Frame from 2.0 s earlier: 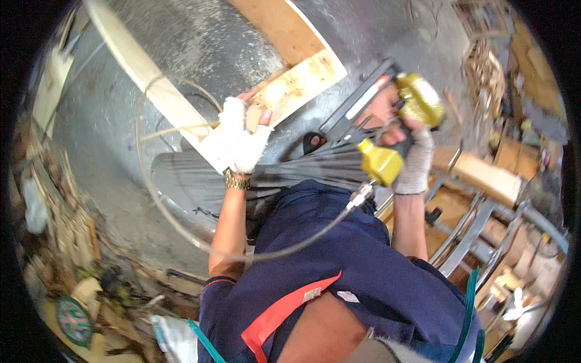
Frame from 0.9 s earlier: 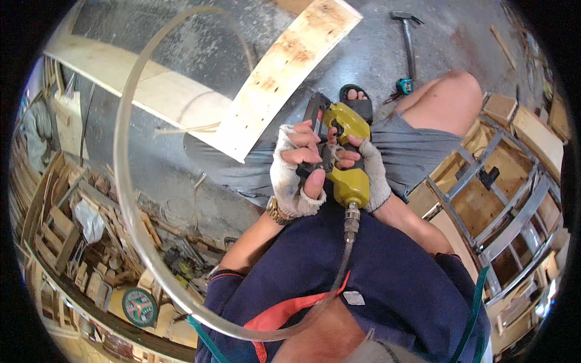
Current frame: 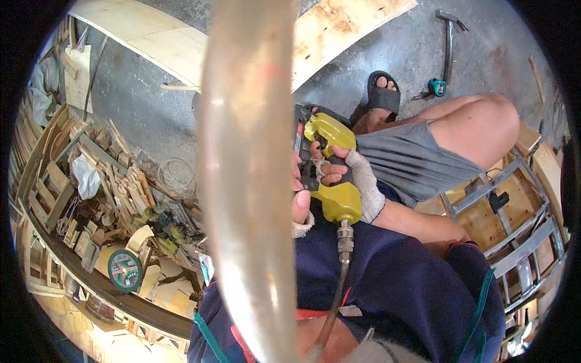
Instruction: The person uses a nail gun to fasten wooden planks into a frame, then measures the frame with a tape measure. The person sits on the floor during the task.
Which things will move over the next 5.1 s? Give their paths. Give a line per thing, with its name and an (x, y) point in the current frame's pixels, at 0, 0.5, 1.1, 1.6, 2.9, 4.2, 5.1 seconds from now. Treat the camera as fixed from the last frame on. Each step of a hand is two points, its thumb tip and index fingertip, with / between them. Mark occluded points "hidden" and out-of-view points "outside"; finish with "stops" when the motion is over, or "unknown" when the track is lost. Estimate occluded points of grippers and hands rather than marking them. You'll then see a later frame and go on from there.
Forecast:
yellow pneumatic nail gun with hose: (327, 163) (319, 165) (459, 107) (492, 102) (431, 178) (243, 170) (225, 227)
teal and black tape measure: (437, 87) (437, 87) (437, 87) (437, 87) hidden hidden (309, 7)
left hand: (309, 195)/(286, 182) (308, 195)/(295, 194) (414, 102)/(396, 81) (418, 90)/(393, 67) (297, 136)/(274, 78) (262, 163)/(267, 159) (269, 17)/(283, 5)
right hand: (336, 144)/(319, 143) (334, 146)/(315, 147) (425, 88)/(407, 72) (430, 77)/(412, 64) (385, 102)/(355, 91) (435, 72)/(429, 81) (293, 50)/outside

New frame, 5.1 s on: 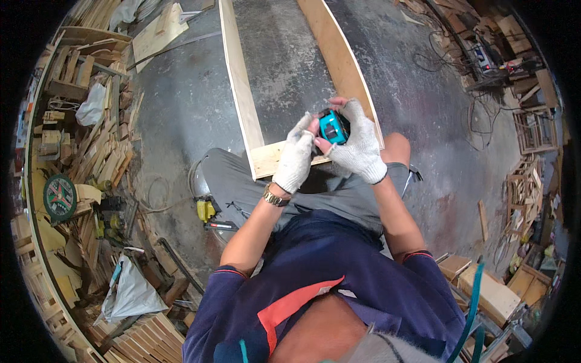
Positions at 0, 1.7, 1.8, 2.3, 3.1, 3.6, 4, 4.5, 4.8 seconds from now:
teal and black tape measure: (333, 127) (420, 238) (427, 247) (398, 172) (395, 165) stops
left hand: (315, 122)/(321, 120) (295, 40)/(299, 44) (289, 13)/(292, 15) (315, 33)/(312, 27) (236, 80)/(225, 70) stops
right hand: (316, 141)/(334, 99) (418, 238)/(417, 231) (422, 244)/(421, 240) (400, 174)/(400, 168) (397, 162)/(395, 159) (403, 165)/(399, 164) (402, 167)/(401, 165) stops

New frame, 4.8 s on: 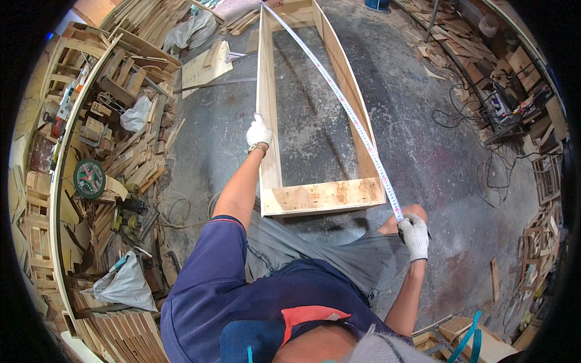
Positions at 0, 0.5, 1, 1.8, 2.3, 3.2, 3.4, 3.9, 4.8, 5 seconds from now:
long plywood frame: (323, 196) (323, 195) (323, 195) (321, 196) (320, 196) (320, 194) (323, 191) (330, 191) (332, 185) (333, 182)
left hand: (265, 126)/(254, 114) (264, 125)/(254, 113) (262, 128)/(253, 116) (259, 126)/(251, 112) (258, 126)/(250, 114) (261, 125)/(254, 111) (265, 122)/(256, 107) (250, 192)/(253, 185) (249, 186)/(256, 179) (249, 182)/(257, 176)
right hand: (402, 222)/(403, 219) (403, 223)/(403, 222) (399, 223)/(403, 221) (391, 227)/(397, 225) (389, 228)/(395, 225) (388, 228)/(396, 224) (391, 224)/(399, 219) (399, 224)/(406, 217) (400, 218)/(410, 211) (400, 215)/(410, 207)

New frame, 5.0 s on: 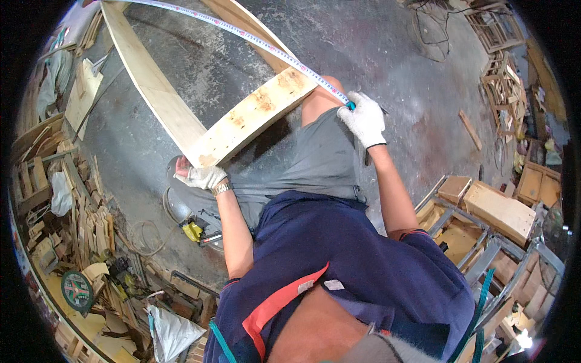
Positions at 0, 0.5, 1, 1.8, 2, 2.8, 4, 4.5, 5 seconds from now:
teal and black tape measure: (350, 105) (343, 130) (246, 191) (233, 215) (238, 223) (248, 236) (254, 235) (279, 234) (283, 230)
long plywood frame: (251, 113) (249, 118) (247, 118) (295, 127) (297, 128) (294, 132) (296, 133) (291, 135) (291, 136)
left hand: (175, 173)/(179, 159) (203, 152)/(190, 153) (215, 161)/(222, 159) (204, 189)/(212, 187) (210, 197)/(217, 194) (225, 206)/(231, 205) (231, 205)/(239, 204) (256, 200)/(265, 196) (259, 198)/(268, 189)
right hand: (342, 108)/(349, 95) (333, 123)/(333, 127) (235, 194)/(236, 181) (254, 117)/(279, 114) (257, 118)/(280, 116) (255, 121)/(277, 120) (254, 122)/(277, 120) (255, 122)/(278, 118) (256, 120)/(279, 115)

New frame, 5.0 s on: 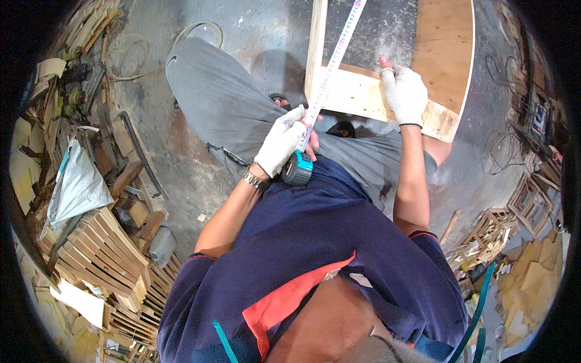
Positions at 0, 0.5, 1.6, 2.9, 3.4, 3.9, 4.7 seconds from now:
yellow pneumatic nail gun with hose: (194, 94) (194, 94) (194, 94) (195, 86) (193, 86) (235, 39) hidden
teal and black tape measure: (298, 168) (297, 168) (383, 94) (423, 104) (411, 107) (408, 113) (402, 105)
long plywood frame: (379, 100) (379, 101) (391, 105) stops
left hand: (309, 119)/(320, 117) (311, 118)/(325, 115) (384, 69)/(378, 60) (217, 86)/(203, 102) (222, 102)/(210, 101) (246, 71)/(239, 62) outside
right hand: (381, 59)/(390, 77) (380, 60)/(393, 78) (398, 84)/(378, 73) (440, 101)/(423, 88) (426, 104)/(413, 95) (424, 112)/(410, 103) (414, 99)/(406, 92)

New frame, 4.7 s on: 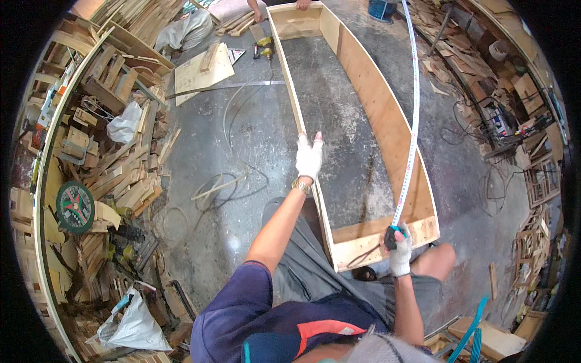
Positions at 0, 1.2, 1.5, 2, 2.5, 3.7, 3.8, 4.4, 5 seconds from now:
teal and black tape measure: (393, 237) (397, 198) (399, 202) (397, 199) (398, 208) (396, 206) (401, 207) (409, 207) (411, 209)
left hand: (319, 134)/(299, 130) (307, 136)/(290, 126) (307, 135)/(293, 130) (300, 130)/(292, 126) (297, 119)/(290, 116) (304, 138)/(297, 133) (305, 137)/(298, 133) (303, 134)/(295, 129) (302, 134)/(295, 128)
right hand: (398, 229)/(393, 226) (391, 194)/(396, 195) (391, 197)/(397, 196) (390, 195)/(397, 193) (389, 201)/(397, 204) (401, 196)/(396, 197) (407, 196)/(398, 197) (416, 195)/(405, 195) (418, 197)/(406, 195)

